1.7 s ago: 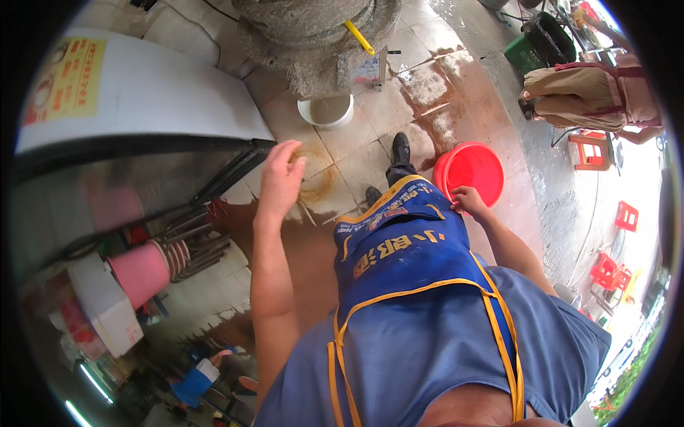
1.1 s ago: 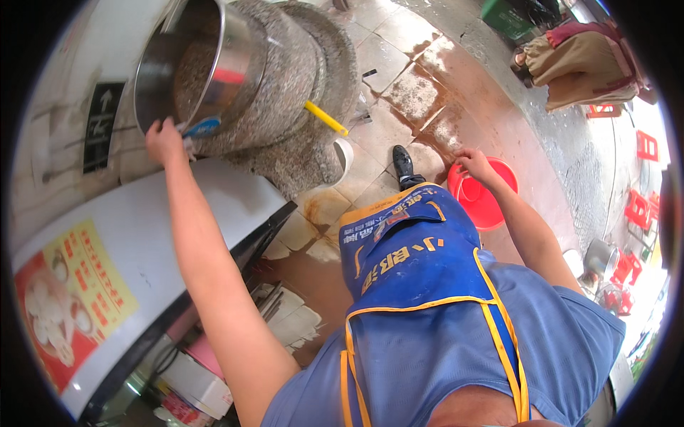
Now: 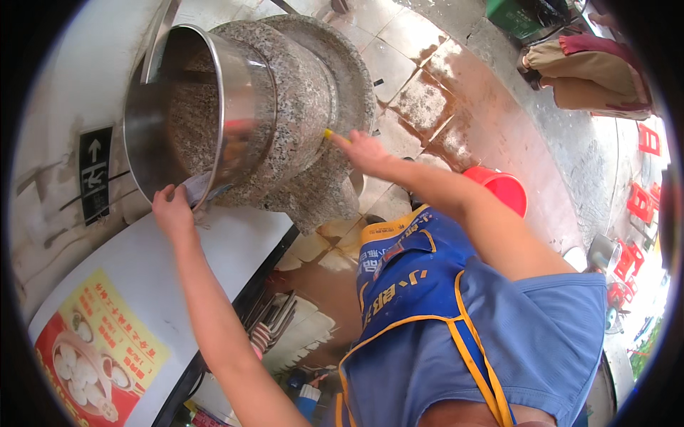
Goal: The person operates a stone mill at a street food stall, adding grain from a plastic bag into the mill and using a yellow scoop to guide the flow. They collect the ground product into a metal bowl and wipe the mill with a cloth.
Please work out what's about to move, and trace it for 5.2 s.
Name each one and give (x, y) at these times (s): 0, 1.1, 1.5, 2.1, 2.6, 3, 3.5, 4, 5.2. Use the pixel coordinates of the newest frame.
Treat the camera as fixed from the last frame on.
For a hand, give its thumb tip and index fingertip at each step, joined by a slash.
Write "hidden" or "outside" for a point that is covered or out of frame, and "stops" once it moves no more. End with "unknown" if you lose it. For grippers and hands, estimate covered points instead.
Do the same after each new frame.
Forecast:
yellow long-handled scrub brush: (336, 139) (348, 95) (348, 85) (345, 138) (319, 165) (296, 182) (279, 198) (279, 197) (316, 196)
left hand: (177, 186)/(173, 185) (184, 179)/(182, 180) (180, 179)/(175, 178) (172, 177)/(162, 172) (182, 170)/(158, 162) (278, 266)/(263, 252) (306, 289)/(299, 278) (310, 291)/(303, 281) (324, 291)/(318, 282)
right hand: (354, 152)/(333, 134) (374, 107)/(351, 96) (377, 103)/(384, 106) (387, 153)/(368, 140) (348, 170)/(334, 153) (325, 189)/(312, 168) (319, 214)/(309, 196) (319, 210)/(308, 192) (362, 225)/(348, 206)

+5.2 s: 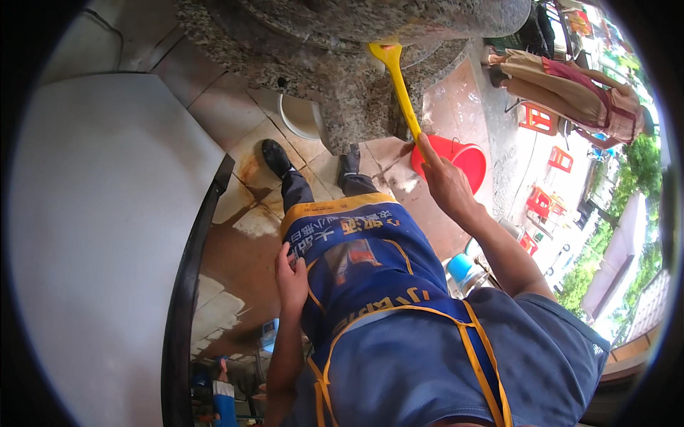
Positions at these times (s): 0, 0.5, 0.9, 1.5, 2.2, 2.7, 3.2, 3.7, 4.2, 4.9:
yellow long-handled scrub brush: (402, 94) (366, 66) (396, 55) (443, 67) (456, 54) outside outside outside outside (470, 2)
left hand: (300, 261)/(286, 246) (300, 259)/(288, 246) (299, 259)/(291, 249) (306, 267)/(299, 257) unknown
right hand: (427, 156)/(422, 127) (383, 112)/(377, 78) (393, 70)/(391, 48) (453, 86)/(450, 64) (470, 80)/(465, 58) (488, 23)/(473, 1) outside outside outside (498, 20)/(482, 2)

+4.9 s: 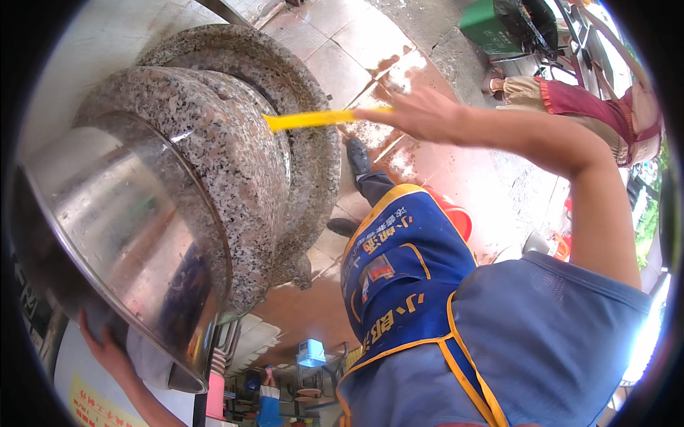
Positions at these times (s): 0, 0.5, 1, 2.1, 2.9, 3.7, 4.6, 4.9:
yellow long-handled scrub brush: (321, 118) (288, 140) (284, 112) (340, 196) (339, 112) (281, 101) (316, 192) (307, 246)
right hand: (381, 107)/(342, 101) (310, 148)/(278, 135) (329, 148)/(295, 128) (407, 223)/(387, 206) (404, 119)/(401, 114) (300, 72)/(309, 83) (347, 198)/(352, 201) (318, 261)/(320, 255)

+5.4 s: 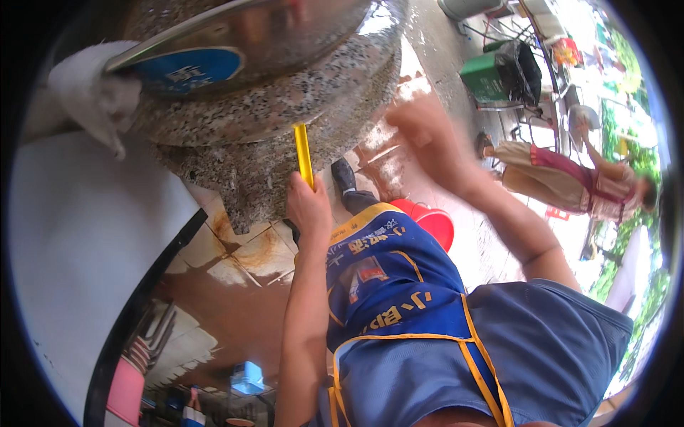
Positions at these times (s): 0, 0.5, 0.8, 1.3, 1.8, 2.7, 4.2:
yellow long-handled scrub brush: (303, 156) (279, 162) (238, 165) (181, 163) (161, 89) hidden (145, 116)
left hand: (313, 178)/(305, 183) (283, 174)/(275, 176) (242, 174)/(232, 177) (176, 173)/(168, 175) (154, 99)/(147, 95) (147, 95)/(141, 90) (159, 127)/(157, 108)

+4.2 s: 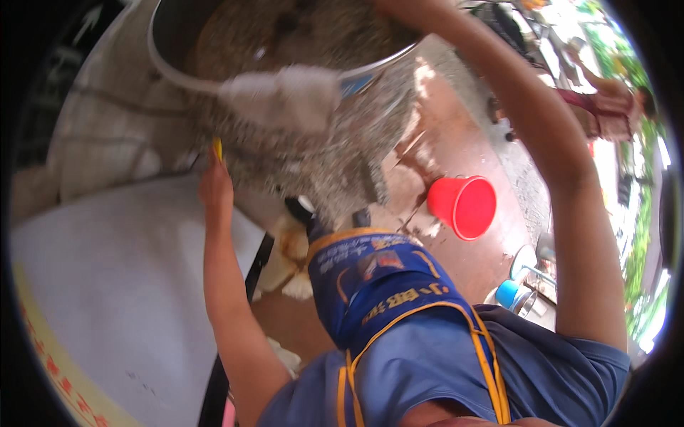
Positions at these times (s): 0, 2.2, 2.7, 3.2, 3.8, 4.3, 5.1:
yellow long-handled scrub brush: (218, 151) (281, 173) (262, 179) (286, 175) (382, 167) (437, 116) (379, 22)
left hand: (235, 158)/(227, 142) (287, 203)/(275, 185) (287, 214)/(269, 202) (305, 203)/(289, 189) (386, 212)/(375, 194) (454, 141)/(455, 142) (236, 87)/(195, 96)
right hand: outside outside outside outside (431, 157)/(435, 139) (451, 135)/(438, 132) (401, 16)/(395, 18)

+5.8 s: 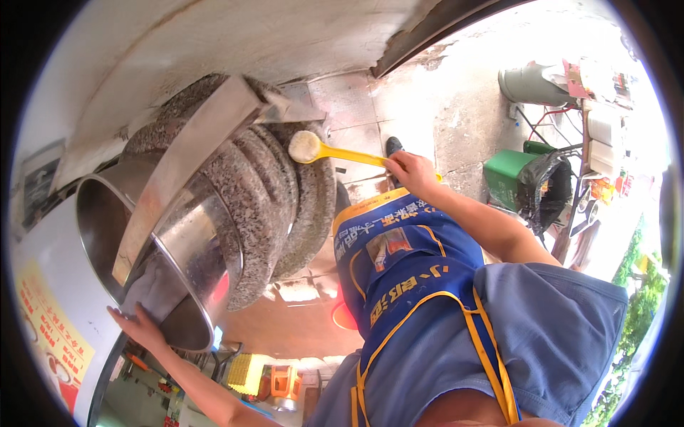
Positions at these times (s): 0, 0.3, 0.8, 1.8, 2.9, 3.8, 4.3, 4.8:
yellow long-handled scrub brush: (356, 157) (394, 92) (241, 95) (267, 111) (222, 97) (214, 113) (274, 132) hidden
left hand: (132, 305)/(109, 307) (137, 302)/(114, 302) (160, 317)/(136, 323) (156, 310)/(129, 321) (158, 310)/(129, 321) (158, 309)/(128, 319) (161, 314)/(132, 322) (156, 308)/(128, 318)
right hand: (389, 162)/(394, 166) (432, 101)/(430, 100) (241, 86)/(254, 86) (257, 94)/(276, 97) (196, 105)/(211, 104) (222, 113)/(215, 112) (278, 129)/(269, 136) (253, 95)/(261, 89)

